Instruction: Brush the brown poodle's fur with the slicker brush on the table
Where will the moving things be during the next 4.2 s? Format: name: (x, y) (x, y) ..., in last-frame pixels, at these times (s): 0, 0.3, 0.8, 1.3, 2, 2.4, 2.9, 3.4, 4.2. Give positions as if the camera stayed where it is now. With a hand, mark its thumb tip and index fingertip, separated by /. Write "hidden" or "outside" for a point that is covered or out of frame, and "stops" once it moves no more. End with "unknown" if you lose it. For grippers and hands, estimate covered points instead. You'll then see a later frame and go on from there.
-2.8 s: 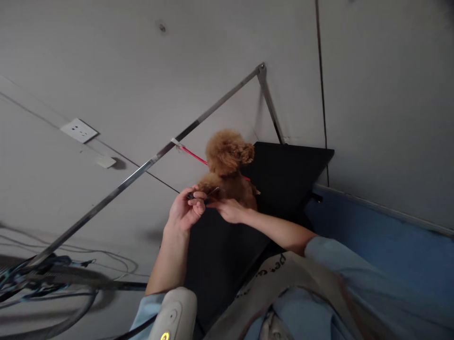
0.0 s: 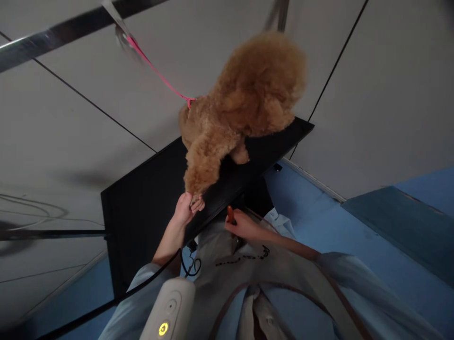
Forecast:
slicker brush with orange handle: (231, 218) (237, 213) (220, 151) (217, 156) (220, 158) (211, 173) (200, 191) (191, 196) (191, 177)
brown poodle: (233, 111) (231, 109) (226, 105) (223, 116) (228, 127) (222, 116) (211, 111) (206, 110) (200, 113)
left hand: (193, 186)/(200, 198) (194, 192)/(202, 204) (195, 191)/(200, 203) (215, 195)/(210, 202) (217, 203)/(215, 208) (207, 199)/(208, 212) (188, 207)/(190, 223) (172, 211)/(172, 227) (165, 220)/(164, 237)
right hand: (226, 223)/(227, 224) (233, 213)/(226, 206) (217, 162)/(215, 161) (217, 163)/(218, 165) (217, 167)/(216, 168) (217, 172)/(220, 173) (212, 176)/(214, 175) (204, 186)/(206, 186) (201, 182)/(203, 183)

